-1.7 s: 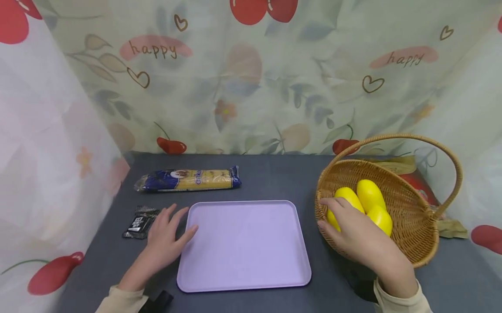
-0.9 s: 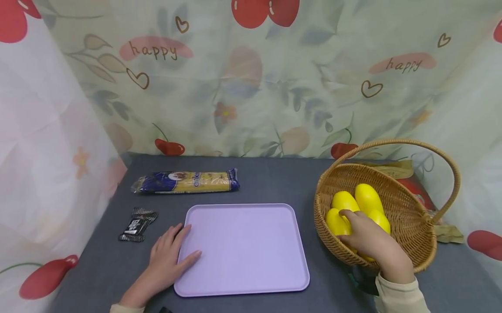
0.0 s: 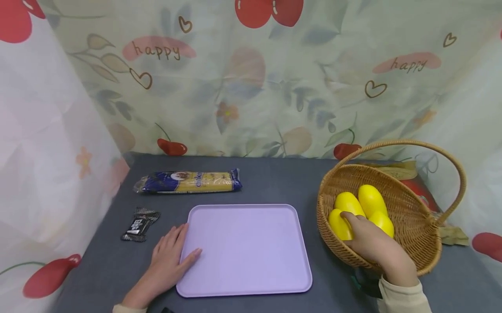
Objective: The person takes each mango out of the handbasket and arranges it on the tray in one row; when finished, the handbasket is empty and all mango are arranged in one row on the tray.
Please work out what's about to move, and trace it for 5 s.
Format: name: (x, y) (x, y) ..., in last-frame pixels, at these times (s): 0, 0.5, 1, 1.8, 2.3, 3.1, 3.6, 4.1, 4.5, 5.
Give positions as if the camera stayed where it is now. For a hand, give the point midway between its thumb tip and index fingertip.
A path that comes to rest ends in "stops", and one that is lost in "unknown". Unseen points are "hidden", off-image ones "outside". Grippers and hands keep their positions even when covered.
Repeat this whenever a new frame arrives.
yellow mango: (340, 226) (350, 222) (347, 216) (259, 213) (233, 219) (218, 224) (204, 227) stops
right hand: (335, 227) (344, 220) (341, 217) (261, 211) (234, 214) (219, 219) (209, 221) (207, 220) (209, 220) (270, 212)

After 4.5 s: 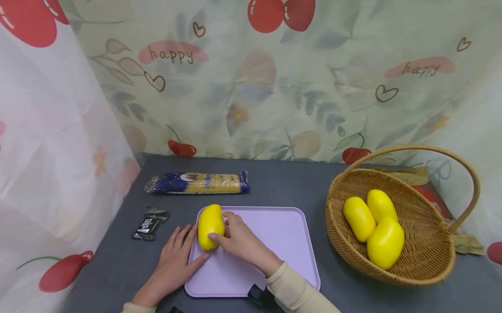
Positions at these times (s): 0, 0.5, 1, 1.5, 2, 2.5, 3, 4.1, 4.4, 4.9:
yellow mango: (385, 243) (385, 243) (385, 243) (383, 243) (382, 243) (380, 240) (382, 237) (349, 213) (312, 213) (274, 218)
right hand: (218, 221) (279, 213) (366, 211) (381, 228) (378, 231) (374, 233) (375, 230) (342, 210) (306, 210) (270, 215)

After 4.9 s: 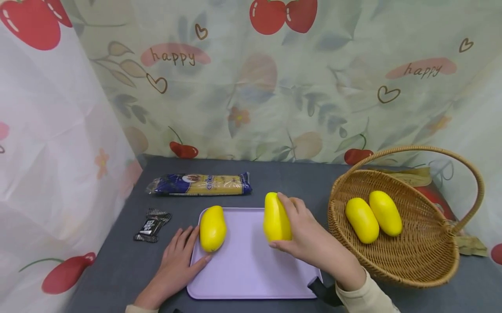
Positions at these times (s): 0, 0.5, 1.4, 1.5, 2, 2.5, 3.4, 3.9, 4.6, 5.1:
yellow mango: (277, 219) (249, 230) (242, 225) stops
right hand: (273, 216) (249, 224) (243, 219) (243, 219) (242, 219) (245, 218) (365, 195) (352, 197) (347, 202) (346, 203)

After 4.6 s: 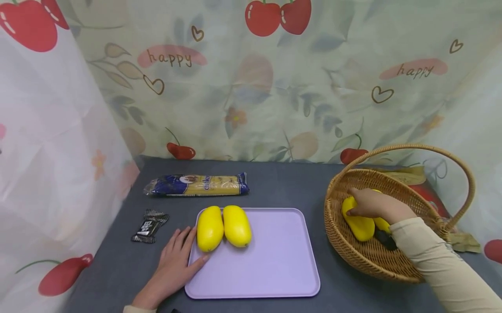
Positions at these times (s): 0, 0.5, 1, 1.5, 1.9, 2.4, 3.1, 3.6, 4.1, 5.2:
yellow mango: (358, 219) (357, 220) (358, 221) (354, 215) (358, 218) (361, 223) (368, 219) (363, 208) (298, 219) (266, 228)
right hand: (343, 201) (343, 202) (344, 205) (349, 206) (352, 208) (357, 213) (364, 213) (360, 208) (298, 219) (267, 227)

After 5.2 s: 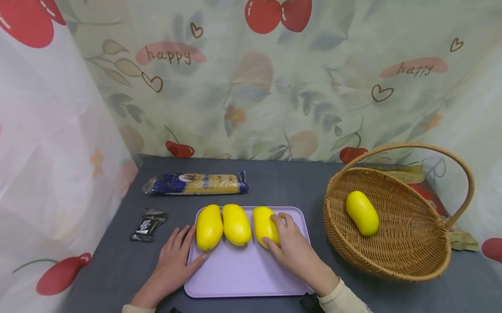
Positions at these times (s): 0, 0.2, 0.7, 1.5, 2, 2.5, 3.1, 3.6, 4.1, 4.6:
yellow mango: (362, 213) (362, 213) (362, 213) (362, 213) (362, 213) (364, 213) (369, 214) (374, 226) (376, 223) (313, 228)
right hand: (266, 226) (266, 224) (264, 222) (340, 187) (352, 187) (349, 192) (361, 202) (364, 209) (375, 209) (318, 221)

